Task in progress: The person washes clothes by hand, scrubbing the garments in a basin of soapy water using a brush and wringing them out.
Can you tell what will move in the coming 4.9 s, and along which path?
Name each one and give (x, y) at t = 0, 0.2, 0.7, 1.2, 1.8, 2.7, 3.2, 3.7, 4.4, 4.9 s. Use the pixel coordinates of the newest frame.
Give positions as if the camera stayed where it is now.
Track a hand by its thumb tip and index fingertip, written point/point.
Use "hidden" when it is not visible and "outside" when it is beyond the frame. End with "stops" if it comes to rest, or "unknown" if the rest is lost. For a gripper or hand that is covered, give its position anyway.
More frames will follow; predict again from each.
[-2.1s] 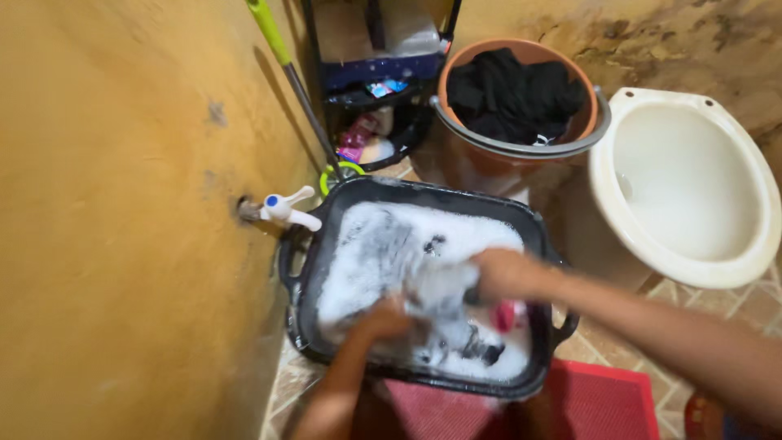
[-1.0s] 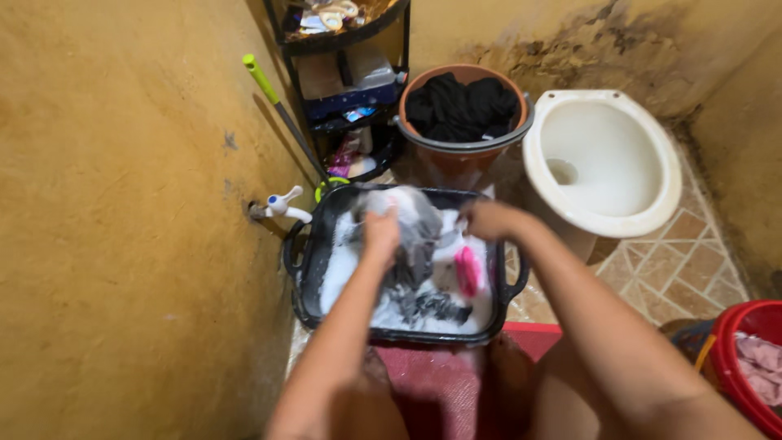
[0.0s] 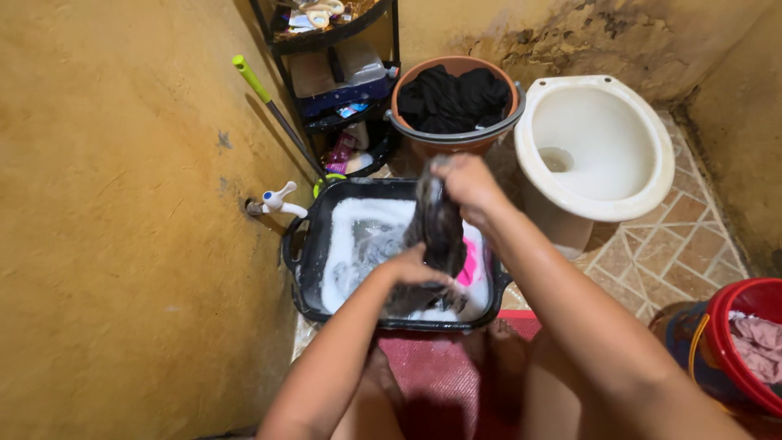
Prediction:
grey shorts: (436, 232) (445, 192) (426, 219) (415, 259) (420, 262) (416, 253) (412, 254) (389, 253) (491, 222) (412, 263)
pink scrub brush: (467, 262) (467, 262) (467, 262) (467, 262) (458, 255) (338, 262) (337, 236) (371, 203) (482, 156) (461, 219)
left hand: (447, 281)/(422, 245) (426, 270)/(401, 252) (348, 215)/(349, 216) (367, 256)/(354, 254) (355, 288)/(340, 281) (347, 283)/(360, 279) (335, 280)/(348, 273) (332, 259)/(347, 255) (383, 252)/(387, 245) (368, 265)/(344, 271)
right hand: (432, 169)/(432, 171) (480, 112)/(482, 117) (518, 143)/(513, 151) (463, 236)/(479, 230) (458, 250)/(472, 231) (365, 291)/(358, 275) (363, 265)/(358, 253) (384, 231)/(386, 220) (518, 197)/(521, 189) (453, 246)/(466, 241)

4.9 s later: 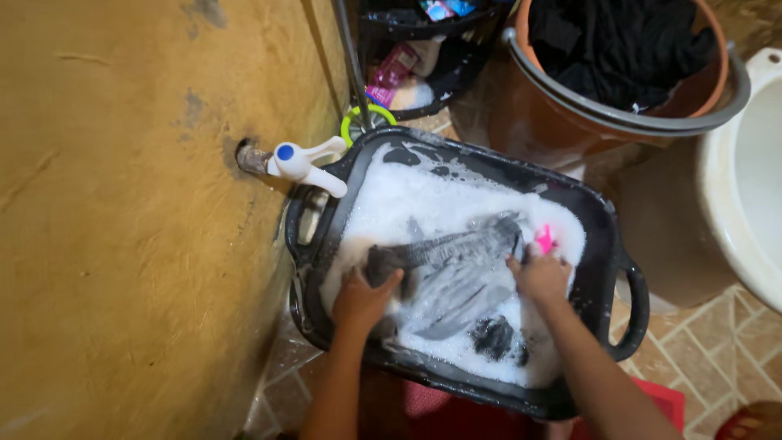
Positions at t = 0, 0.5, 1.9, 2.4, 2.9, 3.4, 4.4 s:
grey shorts: (452, 275) (464, 277) (464, 292) (475, 288) (544, 317) (651, 148) (537, 266)
pink scrub brush: (545, 241) (403, 268) (561, 312) stops
left hand: (394, 270)/(357, 264) (380, 263)/(391, 268) (470, 295)/(460, 284) (469, 112)/(423, 97) (546, 273)/(527, 173) unknown
right hand: (510, 262)/(528, 261) (412, 293)/(418, 255) (480, 311)/(465, 261) (560, 258)/(568, 213) (579, 287)/(565, 223) (454, 297)/(577, 169) (704, 216)/(705, 176)

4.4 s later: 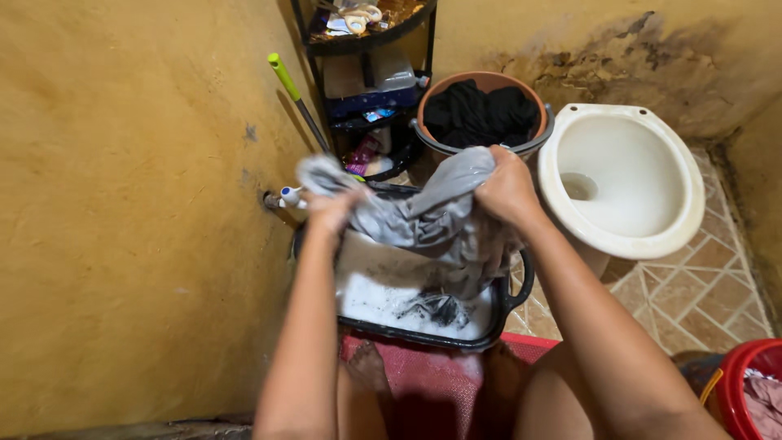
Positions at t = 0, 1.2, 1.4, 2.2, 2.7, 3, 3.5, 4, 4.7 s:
grey shorts: (428, 214) (436, 221) (442, 205) (452, 246) (442, 196) (433, 189) (479, 145) (454, 153) (415, 166)
left hand: (369, 189)/(329, 173) (452, 224)/(388, 191) (437, 208)/(408, 185) (460, 242)/(455, 217) (464, 200)/(463, 171) (462, 175)/(433, 176) (494, 216)/(419, 167) (465, 205)/(456, 186) (441, 171)/(424, 162)
right hand: (476, 173)/(477, 159) (437, 185)/(435, 167) (446, 180)/(444, 157) (443, 196)/(445, 175) (451, 237)/(433, 200) (432, 211)/(437, 199) (458, 164)/(455, 163) (449, 170)/(442, 153) (424, 194)/(430, 183)

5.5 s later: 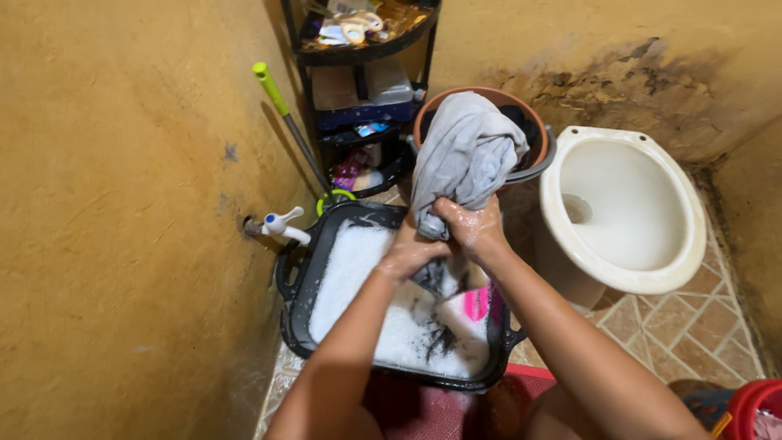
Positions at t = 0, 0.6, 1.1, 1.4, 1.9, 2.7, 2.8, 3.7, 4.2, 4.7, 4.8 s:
grey shorts: (464, 165) (484, 167) (499, 187) (516, 196) (453, 226) (520, 38) (522, 51) (479, 121) (480, 137) stops
black garment: (440, 340) (440, 340) (440, 340) (440, 340) (440, 340) (440, 340) (440, 340) (440, 340) (443, 333) (421, 305) (422, 303)
left hand: (450, 248)/(445, 209) (446, 229)/(440, 227) (388, 204)/(439, 226) (412, 195)/(448, 203) (407, 224)/(410, 231) (383, 215)/(393, 230) (382, 215)/(393, 230) (405, 239)/(393, 241) (383, 276)/(365, 265) (403, 305)/(404, 314) (408, 300)/(411, 309)
right hand: (438, 205)/(441, 186) (447, 201)/(467, 183) (488, 171)/(511, 163) (498, 184)/(510, 178) (427, 275)/(434, 255) outside (518, 43)/(535, 42) (473, 120)/(471, 129) (430, 345)/(443, 312) (429, 310)/(432, 306) (435, 298)/(441, 288)

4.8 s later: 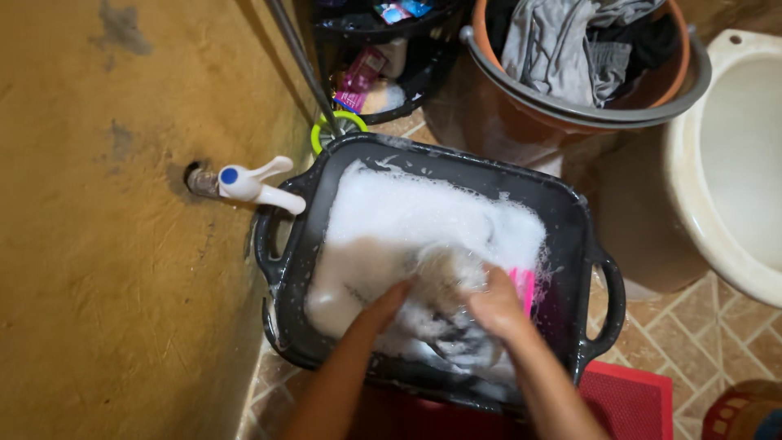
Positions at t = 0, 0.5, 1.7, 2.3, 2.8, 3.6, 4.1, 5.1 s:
pink scrub brush: (522, 291) (522, 291) (483, 290) (565, 188) (506, 217) (466, 264) (542, 231) (509, 273)
black garment: (442, 299) (473, 256) (401, 227) (416, 260) (401, 266) (383, 267) (448, 274) (387, 241)
left hand: (416, 275)/(419, 282) (417, 237)/(413, 248) (369, 246)/(362, 246) (319, 282)/(300, 269) (368, 265)/(326, 239) (348, 234)/(353, 224) (410, 308)/(399, 291) (321, 258)/(314, 221)
right hand: (458, 288)/(465, 270) (543, 224)/(546, 214) (484, 275)/(481, 272) (563, 235)/(559, 215) (485, 242)/(503, 226) (427, 296)/(434, 269) (531, 285)/(536, 265) (458, 295)/(488, 263)

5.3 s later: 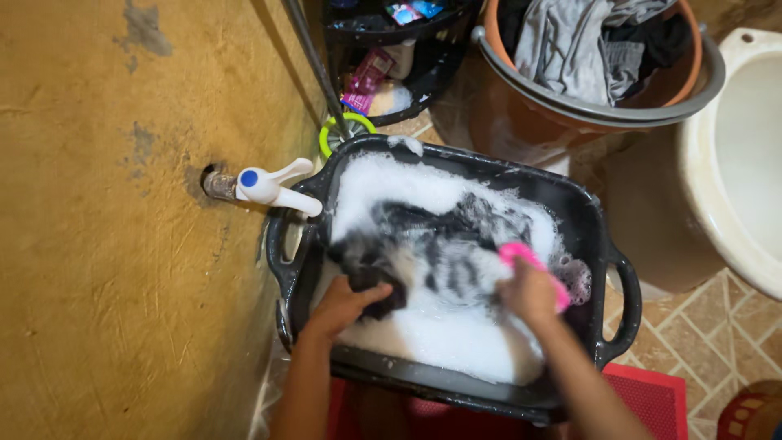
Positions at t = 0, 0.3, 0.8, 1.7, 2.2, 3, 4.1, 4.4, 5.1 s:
pink scrub brush: (534, 274) (715, 177) (557, 229) (438, 274) (360, 275) (427, 277) (485, 235) (499, 254) (442, 243)
black garment: (422, 254) (476, 287) (405, 252) (337, 291) (409, 275) (345, 312) (375, 282) (379, 307) (370, 288)
left hand: (387, 283)/(379, 268) (309, 318)/(327, 288) (365, 269)/(356, 233) (232, 262)/(271, 257) (330, 268)/(336, 263) (295, 324)/(306, 308) (380, 313)/(375, 303) (338, 334)/(342, 287) (298, 287)/(299, 287)
right hand: (505, 282)/(518, 263) (683, 211)/(696, 189) (518, 245)/(537, 224) (446, 272)/(444, 259) (364, 287)/(370, 262) (438, 249)/(428, 245) (481, 262)/(489, 267) (505, 260)/(491, 272) (447, 269)/(449, 246)

